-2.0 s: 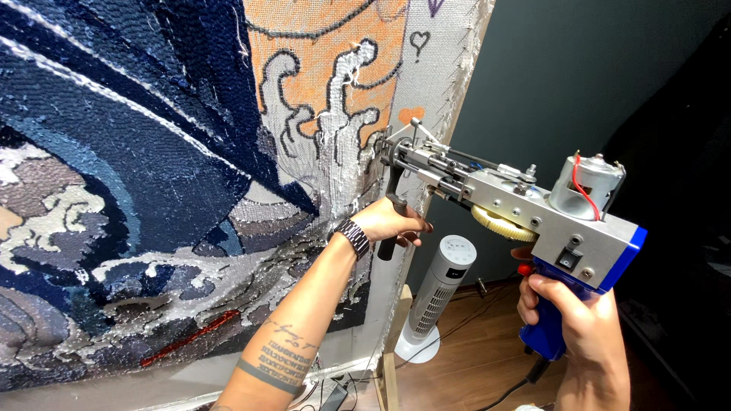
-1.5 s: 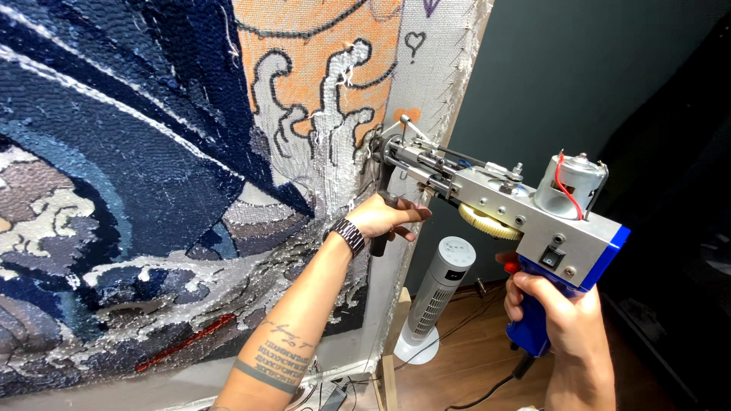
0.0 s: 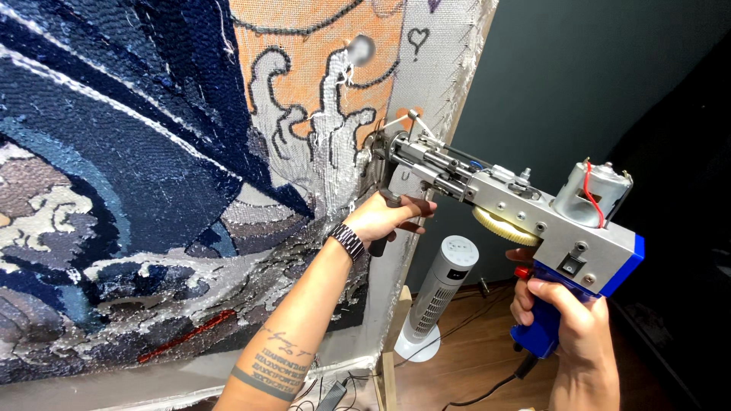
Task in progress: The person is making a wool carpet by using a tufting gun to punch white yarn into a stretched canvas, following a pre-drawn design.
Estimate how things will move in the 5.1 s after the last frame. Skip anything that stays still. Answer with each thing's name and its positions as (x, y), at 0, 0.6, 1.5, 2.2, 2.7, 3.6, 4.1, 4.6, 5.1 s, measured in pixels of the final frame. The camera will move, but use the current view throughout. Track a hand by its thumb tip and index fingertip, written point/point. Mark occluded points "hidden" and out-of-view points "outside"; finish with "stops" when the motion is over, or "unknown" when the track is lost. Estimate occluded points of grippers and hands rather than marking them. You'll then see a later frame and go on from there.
blue and silver tufting gun: (522, 215) (586, 251) (544, 231) (520, 217) (523, 213) (563, 248) (546, 236) (531, 220) (517, 218)
left hand: (422, 209)/(434, 209) (457, 230)/(460, 240) (436, 237)/(432, 248) (435, 222)/(431, 226) (433, 209)/(435, 207) (435, 239)/(441, 249) (429, 243)/(433, 249) (434, 237)/(432, 241) (434, 224)/(432, 225)
right hand: (533, 282)/(512, 258) (597, 331)/(563, 292) (558, 303)/(553, 274) (531, 288)/(514, 274) (534, 282)/(515, 268) (579, 329)/(548, 292) (561, 311)/(541, 283) (547, 293)/(529, 269) (531, 289)/(515, 278)

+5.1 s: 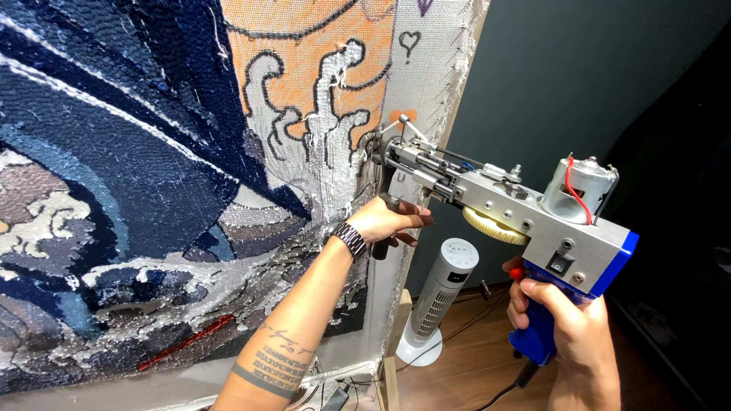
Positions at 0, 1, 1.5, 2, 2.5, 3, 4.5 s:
blue and silver tufting gun: (511, 212) (555, 236) (535, 228) (519, 214) (509, 213) (514, 207) (539, 226)
left hand: (430, 220)/(428, 222) (436, 235)/(444, 240) (431, 241)/(431, 247) (427, 233)/(427, 235) (428, 216)/(425, 220) (428, 206)/(429, 206) (432, 235)/(440, 241)
right hand: (525, 280)/(510, 270) (575, 311)/(550, 279) (555, 301)/(535, 271) (538, 285)/(530, 258) (524, 282)/(510, 272) (527, 282)/(517, 266) (555, 300)/(536, 275)

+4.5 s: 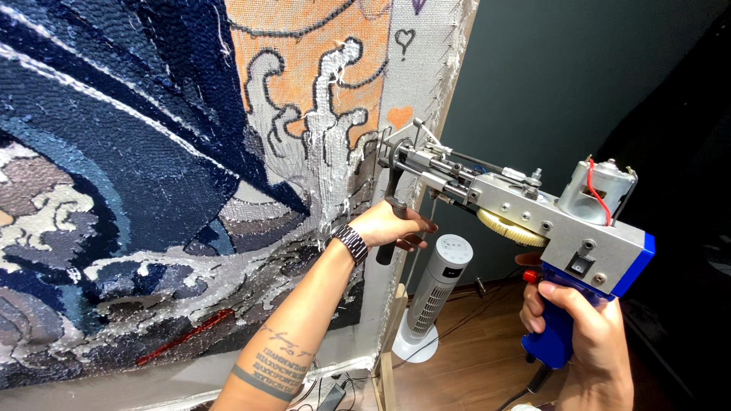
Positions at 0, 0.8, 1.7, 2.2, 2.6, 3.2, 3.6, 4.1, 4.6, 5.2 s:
blue and silver tufting gun: (528, 216) (506, 204) (513, 201) (556, 229) (540, 243) (493, 280) (473, 273) (468, 267) (454, 265) (457, 264)
left hand: (427, 227)/(434, 233) (427, 215)/(429, 217) (427, 201)/(435, 203) (436, 219)/(449, 229) (429, 236)/(434, 243) (411, 255)/(416, 260) (404, 254)/(406, 262) (400, 248)/(403, 256) (390, 239)/(395, 250) (385, 239)/(386, 253)
right hand: (541, 284)/(524, 262) (521, 267)/(512, 250) (525, 266)/(512, 245) (568, 298)/(539, 269) (554, 308)/(527, 281) (505, 332)/(491, 313) (486, 323)/(475, 302) (479, 316)/(468, 297) (463, 311)/(455, 293) (464, 308)/(455, 303)

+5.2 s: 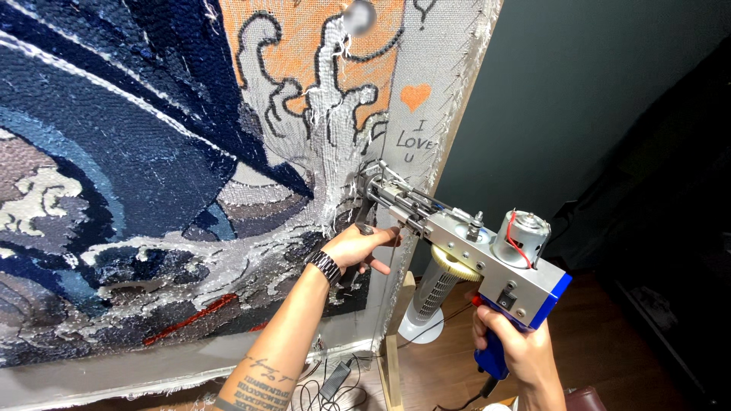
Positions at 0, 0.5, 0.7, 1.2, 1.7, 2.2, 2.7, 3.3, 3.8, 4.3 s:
blue and silver tufting gun: (474, 258) (478, 259) (474, 266) (481, 276) (483, 276) (463, 265) (469, 259) (473, 258) (476, 250) (482, 244)
left hand: (396, 230)/(396, 243) (399, 234)/(401, 244) (397, 235)/(392, 245) (395, 242)/(390, 251) (396, 241)/(392, 249) (382, 234)/(361, 250) (374, 228)/(356, 247) (376, 229)/(355, 246) (378, 221)/(358, 234) (380, 212)/(356, 231)
right hand: (481, 307)/(470, 301) (484, 308)/(475, 302) (473, 314)/(481, 308) (487, 318)/(494, 323) (489, 319)/(488, 314) (467, 312)/(470, 310) (472, 309)/(467, 299) (479, 308)/(476, 299) (480, 304)/(470, 295) (486, 297)/(478, 292)

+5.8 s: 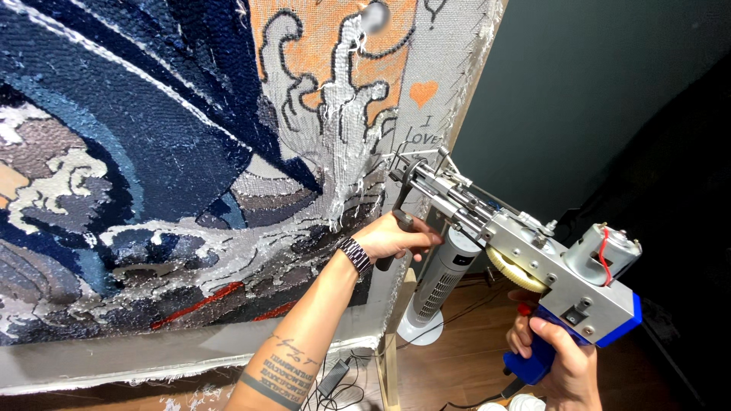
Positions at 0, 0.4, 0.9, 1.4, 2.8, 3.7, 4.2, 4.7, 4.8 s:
blue and silver tufting gun: (533, 266) (522, 264) (503, 257) (492, 244) (477, 241) (478, 245) (472, 249) (459, 265) (449, 273)
left hand: (433, 241)/(438, 243) (418, 248)/(425, 248) (412, 254)/(417, 255) (412, 246)/(417, 248) (387, 219)/(363, 231) (386, 222)/(366, 235) (382, 220)/(361, 233) (374, 222)/(349, 232) (373, 222)/(349, 228)
right hand: (536, 319)/(512, 295) (527, 317)/(506, 294) (509, 311)/(495, 298) (498, 295)/(487, 281) (489, 293)/(478, 283) (488, 299)/(489, 293) (480, 302)/(479, 285) (454, 318)/(455, 313) (447, 320)/(446, 321)

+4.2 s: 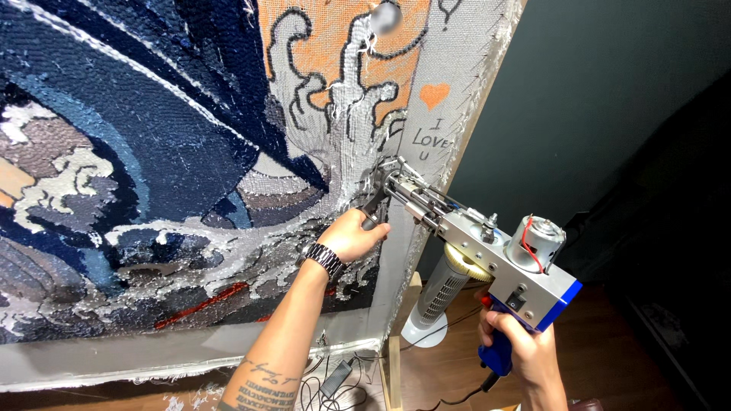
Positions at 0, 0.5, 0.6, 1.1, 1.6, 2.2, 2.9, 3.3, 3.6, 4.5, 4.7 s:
blue and silver tufting gun: (482, 257) (469, 274) (458, 281) (470, 270) (478, 261) (498, 249) (499, 246) stops
right hand: (491, 312)/(489, 295) (463, 328)/(464, 322) (455, 330)/(455, 330) (468, 321)/(468, 315) (479, 315)/(475, 301) (507, 301)/(500, 292) (512, 301)/(503, 287) (516, 298)/(507, 275) (515, 298)/(506, 278) (507, 300)/(498, 281) (509, 296)/(498, 277)

